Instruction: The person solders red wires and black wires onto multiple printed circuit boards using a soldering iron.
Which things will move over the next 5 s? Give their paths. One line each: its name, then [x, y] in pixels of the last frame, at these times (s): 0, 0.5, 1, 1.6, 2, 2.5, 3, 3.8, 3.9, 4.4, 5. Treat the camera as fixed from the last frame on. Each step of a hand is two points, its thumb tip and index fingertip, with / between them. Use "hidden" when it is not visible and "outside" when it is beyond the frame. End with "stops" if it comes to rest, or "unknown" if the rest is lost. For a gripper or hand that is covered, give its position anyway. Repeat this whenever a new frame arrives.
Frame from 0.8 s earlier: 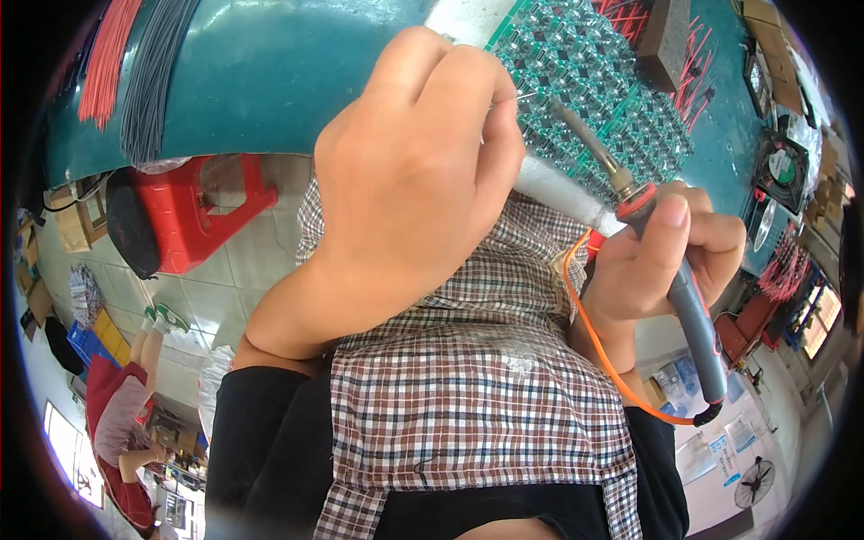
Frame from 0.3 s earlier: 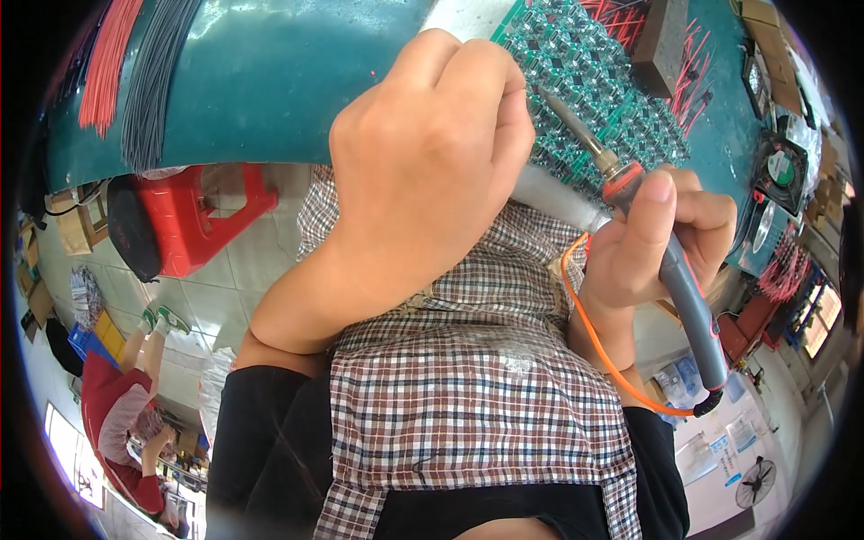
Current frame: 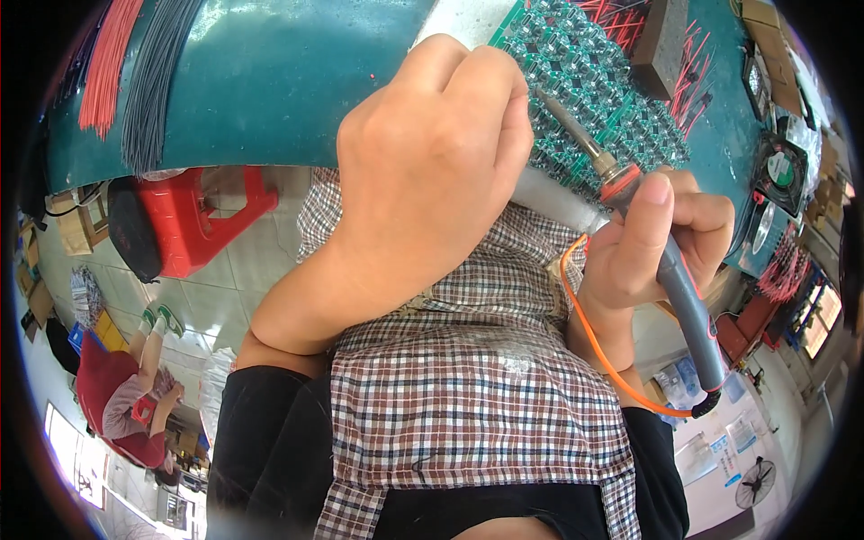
gray and orange soldering iron: [622, 190] [626, 192] [644, 194] [635, 169] [634, 171] [636, 169] [665, 185] [658, 159] [658, 158] [665, 161] [666, 157]
thin silver solder wire: [531, 90] [533, 90] [531, 74] [534, 67] [536, 62] [539, 62] [564, 66] [564, 48] [565, 46] [571, 44] [574, 43]
left hand: [500, 101]/[502, 92] [500, 100]/[505, 93] [499, 78]/[503, 69] unknown
right hand: [651, 174]/[662, 216] [640, 174]/[670, 210] [667, 177]/[686, 217] [656, 147]/[683, 193] [656, 151]/[683, 196] [663, 148]/[685, 191] [695, 168]/[707, 212] [685, 140]/[702, 188] [684, 140]/[702, 187] [696, 141]/[710, 191] [693, 135]/[708, 184]

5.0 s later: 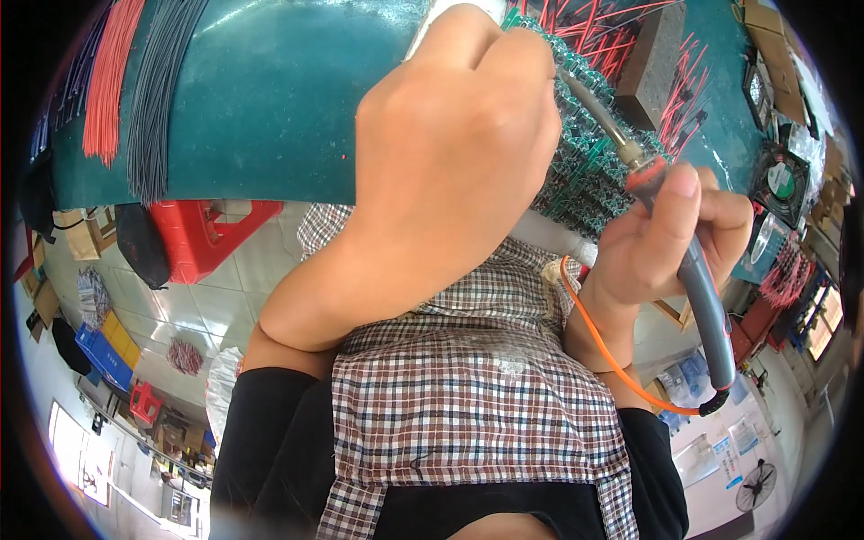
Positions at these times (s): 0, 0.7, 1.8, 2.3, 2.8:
gray and orange soldering iron: [649, 181] [636, 171] [635, 161] [644, 198] [612, 184]
thin silver solder wire: [559, 73] [538, 64] [536, 56] [514, 90] [512, 87]
left hand: [542, 93]/[550, 88] [510, 83]/[513, 68] [517, 81]/[523, 72] [470, 96]/[475, 86] [478, 101]/[482, 90]
right hand: [676, 160]/[691, 207] [661, 151]/[687, 196] [662, 142]/[682, 186] [668, 183]/[689, 223] [638, 163]/[655, 210]

